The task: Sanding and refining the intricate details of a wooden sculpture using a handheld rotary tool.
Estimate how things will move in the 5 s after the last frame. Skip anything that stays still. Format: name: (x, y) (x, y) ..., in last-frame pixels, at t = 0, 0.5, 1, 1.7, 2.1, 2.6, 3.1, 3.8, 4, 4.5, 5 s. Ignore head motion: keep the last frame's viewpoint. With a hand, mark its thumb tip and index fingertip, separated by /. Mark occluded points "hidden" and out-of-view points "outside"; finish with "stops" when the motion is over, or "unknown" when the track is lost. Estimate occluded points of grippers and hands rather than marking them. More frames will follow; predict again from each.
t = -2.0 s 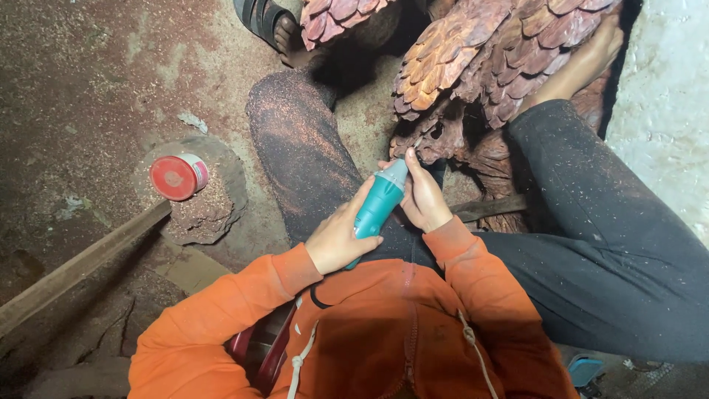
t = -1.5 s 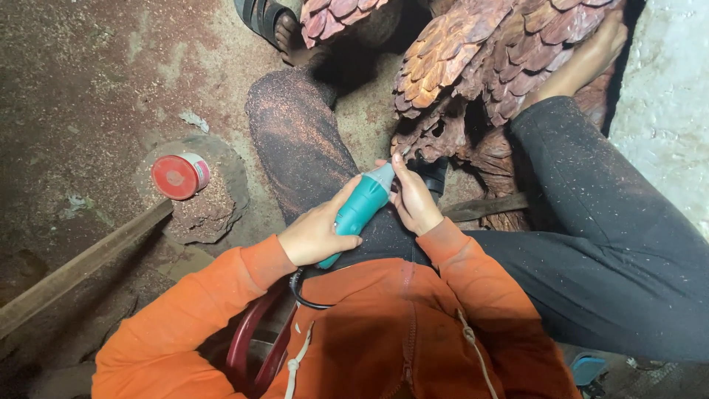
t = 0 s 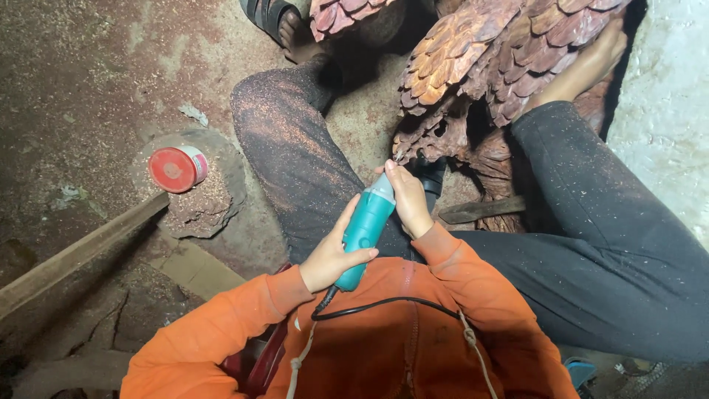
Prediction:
teal corded rotary tool: (367, 225) (368, 222) (365, 220) (375, 217) (373, 214) (361, 215) (366, 208) (363, 206) (363, 206) (362, 206) (370, 217)
left hand: (387, 249)/(364, 191) (379, 252)/(366, 190) (378, 250)/(365, 188) (385, 248)/(372, 185) (384, 246)/(371, 183) (364, 253)/(361, 188) (367, 243)/(365, 180) (364, 239)/(364, 178) (363, 240)/(363, 179) (362, 238)/(362, 178) (380, 248)/(369, 187)
right hand: (387, 164)/(373, 175) (398, 168)/(385, 164) (394, 166)/(379, 168) (405, 160)/(388, 163) (406, 157)/(389, 160) (396, 161)/(379, 162) (403, 154)/(380, 160) (401, 152)/(379, 158) (401, 152)/(380, 159) (400, 152)/(379, 159) (398, 160)/(383, 164)

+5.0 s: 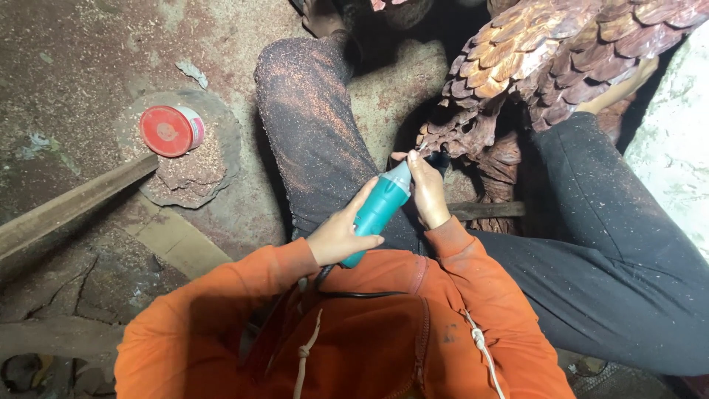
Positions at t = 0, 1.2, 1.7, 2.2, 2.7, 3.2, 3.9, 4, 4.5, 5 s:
teal corded rotary tool: (379, 208) (381, 194) (377, 189) (368, 197) (387, 180) (412, 157) (435, 141) (431, 144) (405, 193) (380, 223)
left hand: (390, 242)/(382, 177) (379, 233)/(374, 164) (375, 228)/(374, 158) (369, 234)/(363, 164) (377, 225)/(380, 153) (387, 220)/(398, 143) (402, 200)/(408, 128) (399, 205)/(404, 136) (386, 248)/(391, 178) (390, 267)/(379, 193)
right hand: (413, 153)/(395, 155) (412, 136)/(392, 148) (407, 130)/(385, 146) (402, 137)/(378, 152) (423, 125)/(396, 139) (461, 98)/(430, 109) (477, 59)/(450, 77) (470, 67)/(444, 84) (447, 139)/(416, 146) (409, 168)/(387, 176)

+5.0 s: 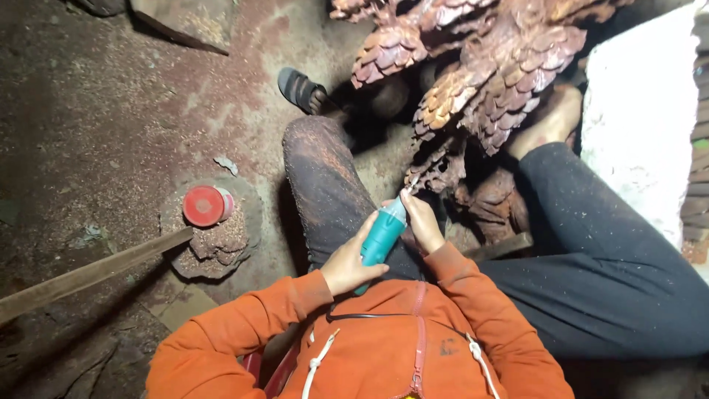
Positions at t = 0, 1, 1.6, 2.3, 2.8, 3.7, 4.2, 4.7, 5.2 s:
teal corded rotary tool: (381, 238) (391, 233) (391, 231) (386, 236) (392, 240) (388, 238) (392, 234) (405, 221) (421, 224)
left hand: (392, 270)/(378, 211) (407, 250)/(391, 200) (408, 247)/(391, 197) (406, 253)/(387, 203) (413, 256)/(391, 207) (405, 257)/(389, 204) (407, 258)/(394, 201) (421, 254)/(395, 194) (446, 243)/(424, 216)
right hand: (400, 192)/(385, 203) (414, 183)/(395, 195) (416, 182)/(395, 198) (405, 187)/(387, 206) (409, 188)/(394, 206) (408, 191)/(394, 209) (416, 188)/(399, 201) (423, 172)/(412, 176) (416, 168)/(411, 184)

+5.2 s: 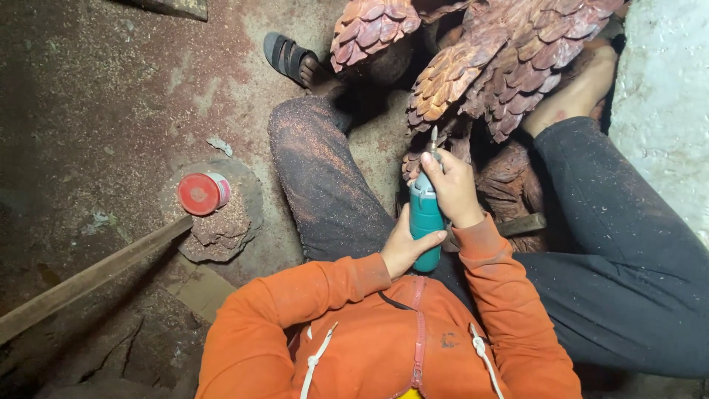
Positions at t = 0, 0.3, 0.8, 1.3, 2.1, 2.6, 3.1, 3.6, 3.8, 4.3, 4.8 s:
teal corded rotary tool: (425, 214) (425, 210) (425, 209) (418, 209) (414, 205) (408, 202) (388, 198) (395, 195) (401, 194) (410, 197) (419, 205)
left hand: (453, 234)/(430, 201) (452, 229)/(431, 199) (449, 228)/(427, 197) (442, 228)/(421, 197) (433, 227)/(418, 199) (425, 224)/(409, 192) (396, 225)/(380, 192) (404, 220)/(386, 187) (411, 220)/(394, 187) (425, 220)/(404, 185) (441, 225)/(420, 195)
right hand: (417, 155)/(413, 171) (414, 151)/(413, 163) (413, 152)/(416, 170) (413, 149)/(411, 169) (417, 148)/(411, 169) (416, 144)/(407, 165) (405, 148)/(400, 168) (414, 143)/(396, 151) (419, 145)/(403, 152) (423, 148)/(409, 155) (421, 152)/(408, 162)

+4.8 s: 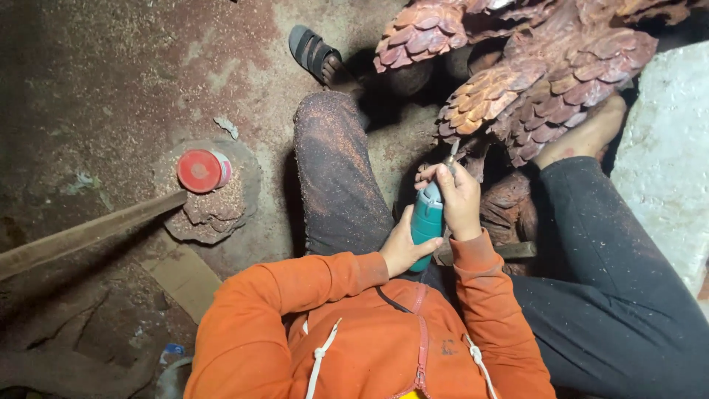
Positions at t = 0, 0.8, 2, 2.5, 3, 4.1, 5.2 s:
teal corded rotary tool: (427, 218) (427, 219) (407, 218) (381, 202) (378, 194) (395, 194) (450, 179)
left hand: (443, 241)/(426, 209) (447, 243)/(426, 211) (422, 241)/(406, 211) (391, 220)/(376, 186) (388, 216)/(376, 177) (400, 219)/(386, 175) (457, 205)/(446, 165)
right hand: (440, 167)/(423, 175) (442, 163)/(424, 176) (424, 164)/(409, 178) (412, 154)/(403, 173) (414, 151)/(401, 158) (425, 150)/(406, 155) (477, 123)/(470, 136)

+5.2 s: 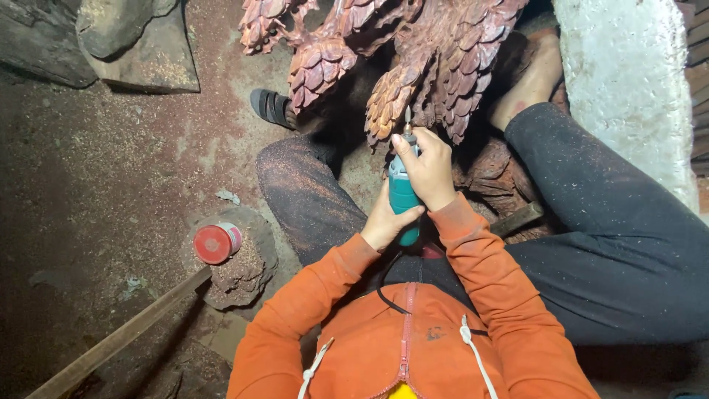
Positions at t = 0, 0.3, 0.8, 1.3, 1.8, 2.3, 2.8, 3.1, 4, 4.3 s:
teal corded rotary tool: (403, 191) (400, 188) (408, 195) (415, 188) (417, 180) (419, 179) (413, 187) (376, 205) (382, 184) (380, 183)
left hand: (425, 210)/(404, 175) (423, 207)/(400, 170) (433, 213)/(409, 175) (438, 203)/(416, 171) (441, 196)/(423, 162) (444, 192)/(426, 166) (437, 205)/(418, 179) (404, 218)/(383, 187) (380, 177)/(393, 170) (377, 174)/(391, 170)
right hand: (395, 137)/(400, 148) (392, 136)/(401, 148) (402, 132)/(395, 151) (404, 122)/(396, 140) (407, 110)/(405, 134) (405, 107)/(402, 134) (401, 121)/(395, 138) (362, 144)/(358, 158) (344, 121)/(378, 131) (346, 117)/(380, 129)

